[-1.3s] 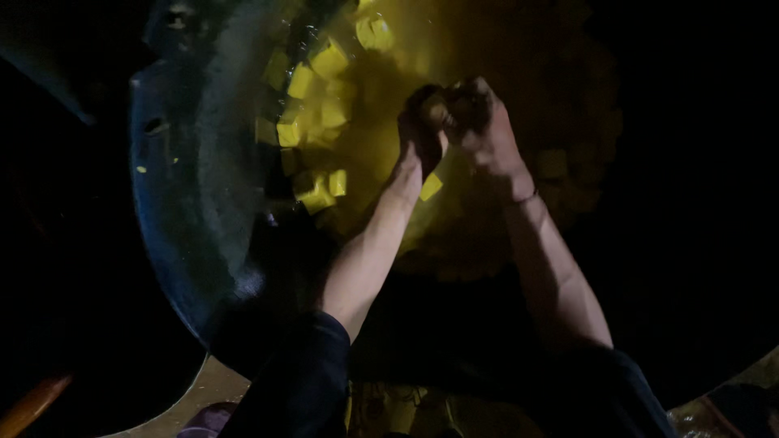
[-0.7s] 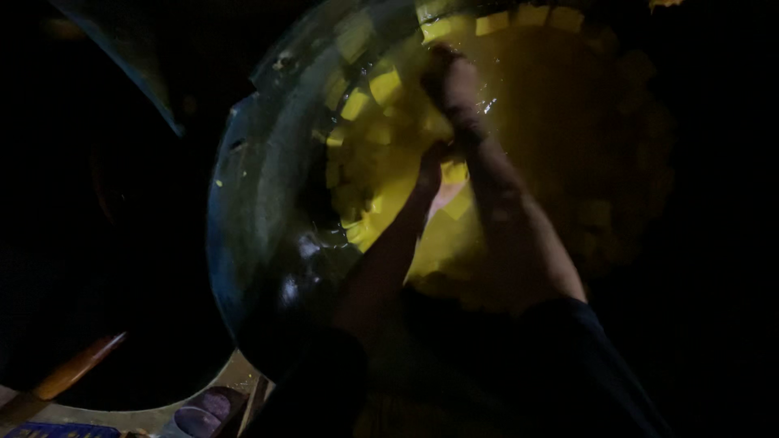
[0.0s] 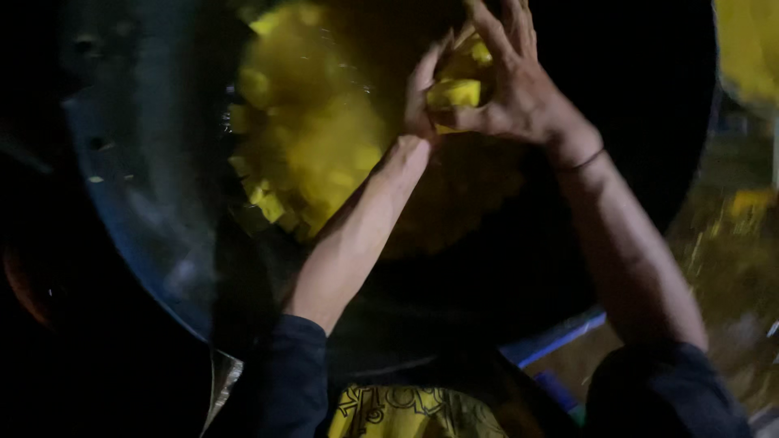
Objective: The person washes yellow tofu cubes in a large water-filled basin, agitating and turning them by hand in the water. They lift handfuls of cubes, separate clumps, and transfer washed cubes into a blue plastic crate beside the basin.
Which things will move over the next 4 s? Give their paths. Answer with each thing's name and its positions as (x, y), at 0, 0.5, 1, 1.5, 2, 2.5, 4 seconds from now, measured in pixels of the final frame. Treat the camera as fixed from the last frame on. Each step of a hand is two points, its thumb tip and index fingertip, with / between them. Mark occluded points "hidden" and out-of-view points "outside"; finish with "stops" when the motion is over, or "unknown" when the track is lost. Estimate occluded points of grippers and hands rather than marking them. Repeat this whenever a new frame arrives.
handful of yellow tofu cubes: (460, 80) (560, 333) hidden hidden hidden hidden hidden
left hand: (436, 48)/(463, 32) (616, 292)/(628, 259) (427, 181)/(422, 159) (409, 228)/(411, 218) (377, 170)/(366, 151) (359, 129)/(351, 116) unknown
right hand: (452, 121)/(478, 20) (563, 333)/(560, 320) (489, 302)/(499, 296) (426, 181)/(434, 163) (410, 173)/(412, 159) (283, 81)/(272, 70) (338, 158)/(338, 141)

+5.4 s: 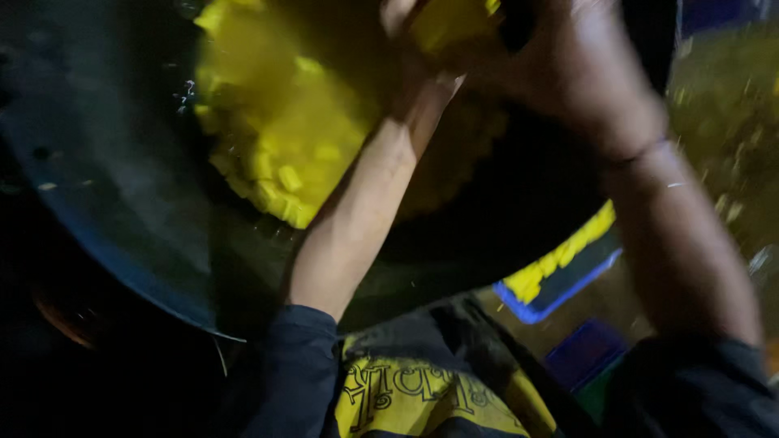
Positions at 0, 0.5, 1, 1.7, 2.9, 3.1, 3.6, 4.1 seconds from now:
handful of yellow tofu cubes: (450, 24) (595, 290) hidden hidden hidden hidden hidden hidden
handful of yellow tofu cubes: hidden hidden hidden hidden (306, 78) (319, 65) (280, 63) (257, 67)
left hand: outside (695, 254)/(695, 192) (429, 132)/(408, 91) (374, 172)/(376, 164) (291, 71)/(304, 66) (298, 46)/(313, 39) (235, 55)/(260, 22) (210, 53)/(230, 28)

